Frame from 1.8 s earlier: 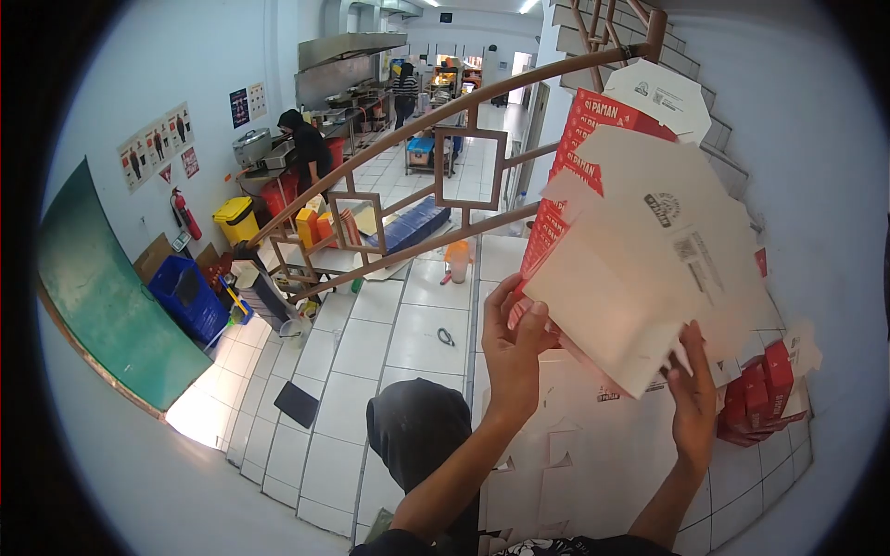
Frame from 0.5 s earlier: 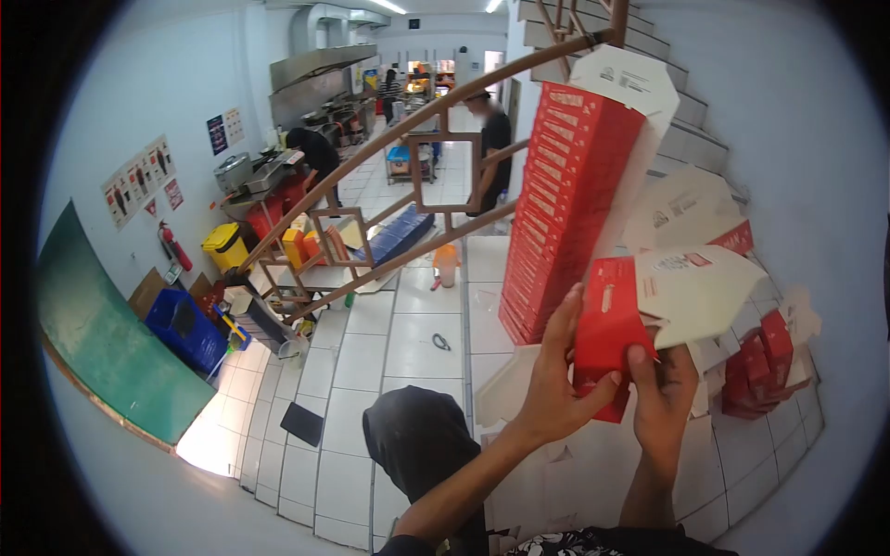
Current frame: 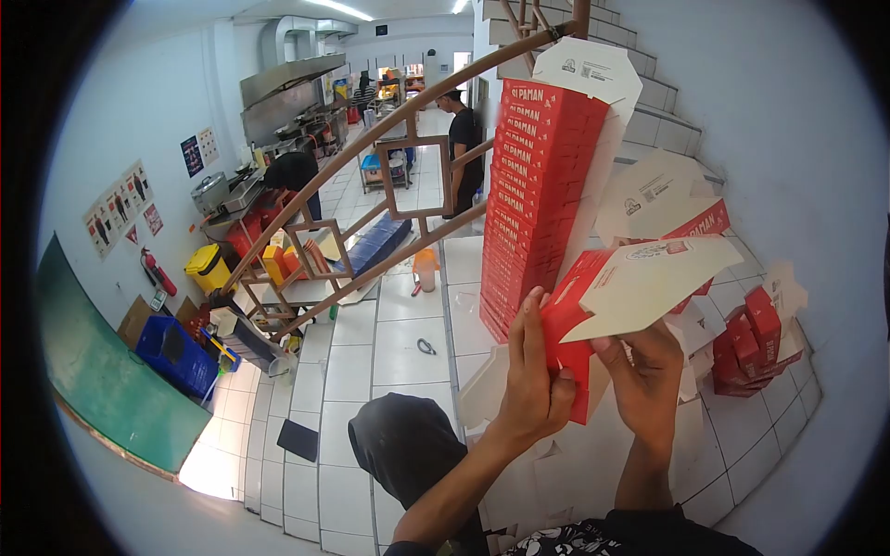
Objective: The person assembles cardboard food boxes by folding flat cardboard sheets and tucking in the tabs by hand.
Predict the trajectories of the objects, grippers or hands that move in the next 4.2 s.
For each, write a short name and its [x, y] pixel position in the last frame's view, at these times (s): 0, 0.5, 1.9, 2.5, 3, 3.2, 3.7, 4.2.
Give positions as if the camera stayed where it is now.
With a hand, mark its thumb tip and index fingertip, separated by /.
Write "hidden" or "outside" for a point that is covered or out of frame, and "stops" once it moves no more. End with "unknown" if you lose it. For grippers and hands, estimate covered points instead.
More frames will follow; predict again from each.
red and white cardboard food box: [619, 306] [603, 309] [678, 221] [654, 189] stops
red and white cardboard food box: [584, 452] [584, 452] [584, 452] [584, 452] [602, 411] [609, 394] [625, 352] [605, 337]
left hand: [562, 368]/[527, 295] [550, 361]/[513, 292] [486, 308]/[499, 278] [525, 317]/[527, 299] [499, 310]/[502, 296] [497, 310]/[501, 298] [491, 312]/[484, 293] [553, 378]/[578, 337]
right hand: [595, 338]/[598, 313] [587, 354]/[592, 333] [760, 262]/[742, 241] [668, 366]/[691, 330] [687, 388]/[694, 377] [705, 373]/[707, 369] [761, 348]/[755, 333] [736, 333]/[732, 314]

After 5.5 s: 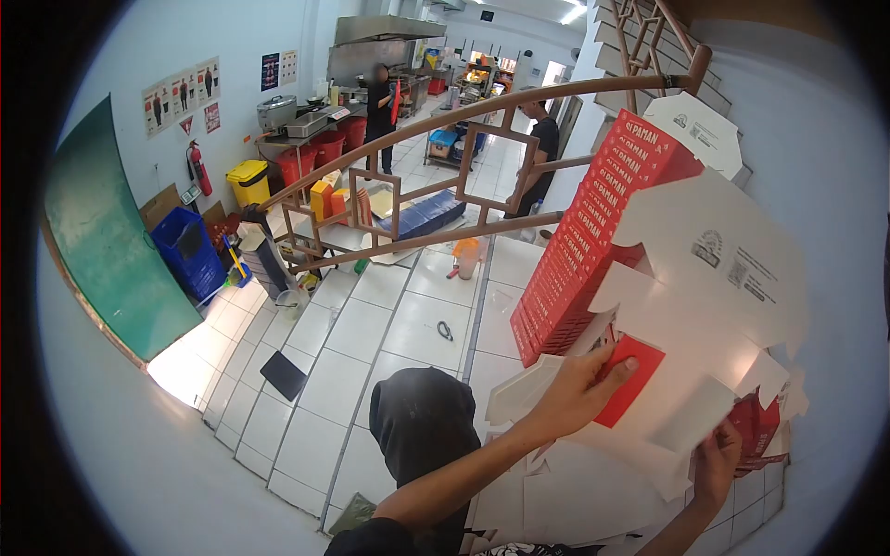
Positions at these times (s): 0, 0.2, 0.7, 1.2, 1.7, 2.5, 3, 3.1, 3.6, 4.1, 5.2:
red and white cardboard food box: [688, 334] [701, 344] [661, 334] [627, 298] [595, 295] [624, 310] [624, 299] [626, 293] [635, 282] [661, 314] [674, 385]
left hand: [633, 365]/[630, 360] [639, 372]/[640, 379] [626, 353]/[626, 366] [585, 331]/[598, 338] [558, 318]/[562, 310] [626, 367]/[613, 350] [625, 364]/[610, 349] [630, 368]/[615, 350] [642, 386]/[626, 358] [550, 388]/[631, 315] [627, 382]/[643, 355]
right hand: [710, 434]/[706, 419] [702, 422]/[704, 423] [700, 412]/[704, 396] [643, 409]/[659, 393] [631, 416]/[677, 380] [636, 409]/[655, 381] [653, 404]/[669, 385] [650, 403]/[668, 383] [655, 424]/[670, 386] [700, 433]/[713, 424] [652, 390]/[660, 371]

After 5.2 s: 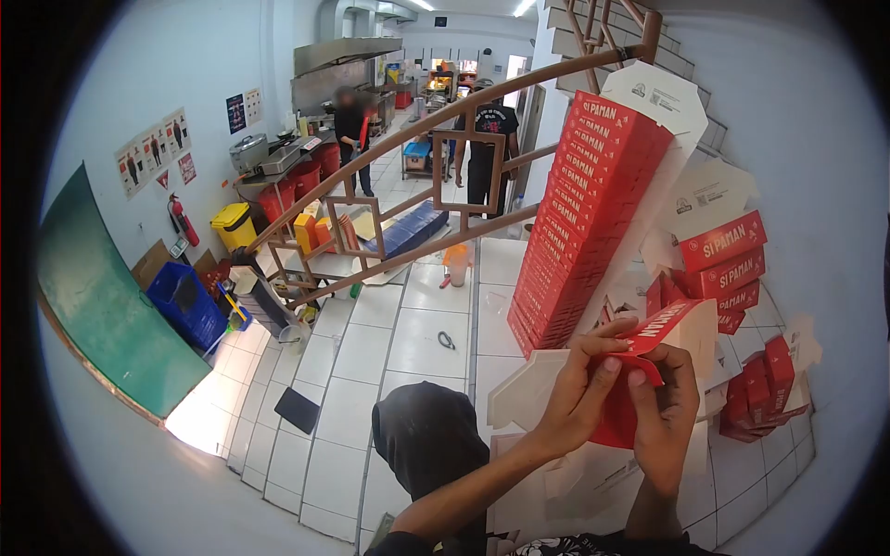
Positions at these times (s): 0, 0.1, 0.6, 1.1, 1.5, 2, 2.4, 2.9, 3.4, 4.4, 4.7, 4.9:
red and white cardboard food box: [651, 368] [649, 371] [653, 365] [647, 356] [658, 347] [655, 325] [654, 302] [619, 294] [636, 285] [674, 295] [671, 291] [669, 288]
left hand: [613, 367]/[625, 337] [622, 369]/[624, 322] [611, 377]/[608, 308] [605, 374]/[600, 301] [591, 368]/[590, 303] [547, 303]/[572, 310] [517, 305]/[550, 305] [514, 306]/[525, 290] [532, 306]/[524, 291] [623, 365]/[585, 296] stops
right hand: [638, 373]/[645, 351] [642, 369]/[649, 345] [657, 350]/[656, 333] [626, 377]/[634, 367] [616, 391]/[613, 358] [598, 440]/[582, 424] [761, 357]/[778, 337] [667, 429]/[685, 387] [637, 384]/[650, 362] [660, 366]/[682, 352] [657, 363]/[671, 344] [652, 364]/[661, 342]

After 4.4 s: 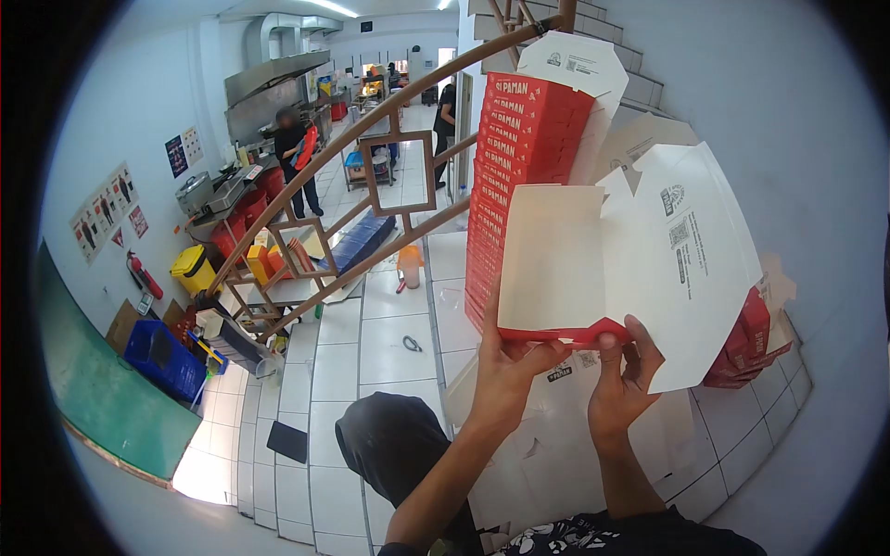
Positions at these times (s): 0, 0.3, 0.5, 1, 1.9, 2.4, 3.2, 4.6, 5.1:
red and white cardboard food box: [605, 264] [600, 261] [596, 258] [610, 256] [584, 318] [597, 312] [592, 299] [574, 324] [576, 335]
left hand: [560, 347]/[510, 281] [559, 349]/[507, 284] [558, 351]/[503, 282] [509, 325]/[486, 275] [591, 374]/[523, 368] [528, 347]/[531, 289] [565, 361]/[519, 292] [520, 351]/[493, 286] [547, 348]/[503, 291]
right hand: [603, 341]/[626, 322] [597, 339]/[609, 316] [593, 340]/[597, 316] [616, 354]/[604, 348] [686, 353]/[679, 252] [589, 361]/[608, 330] [598, 330]/[605, 304] [552, 365]/[570, 324] [614, 354]/[623, 318]

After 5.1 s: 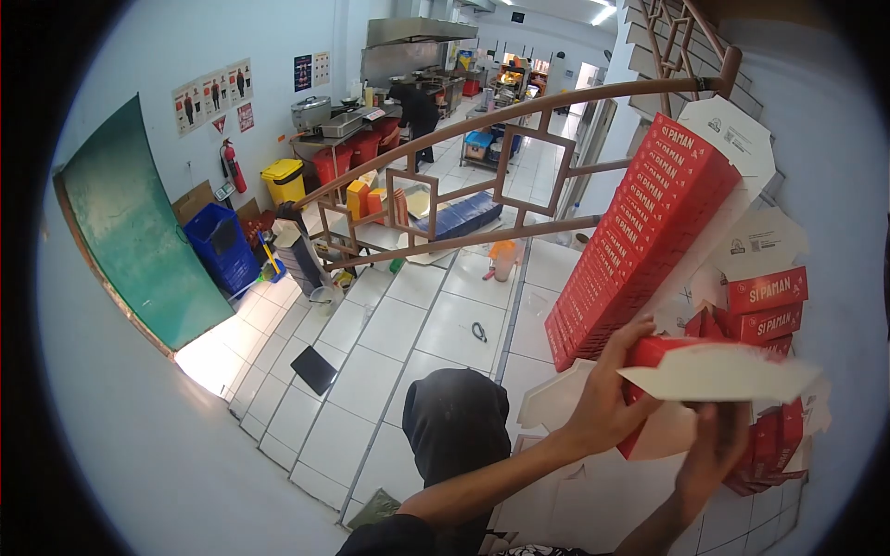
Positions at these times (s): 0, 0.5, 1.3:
red and white cardboard food box: [688, 382] [699, 369] [638, 334]
left hand: [665, 385]/[648, 322] [642, 341]/[642, 315] [584, 320]/[600, 317]
right hand: [708, 409]/[723, 382] [764, 411]/[755, 376] [643, 427]/[682, 388]

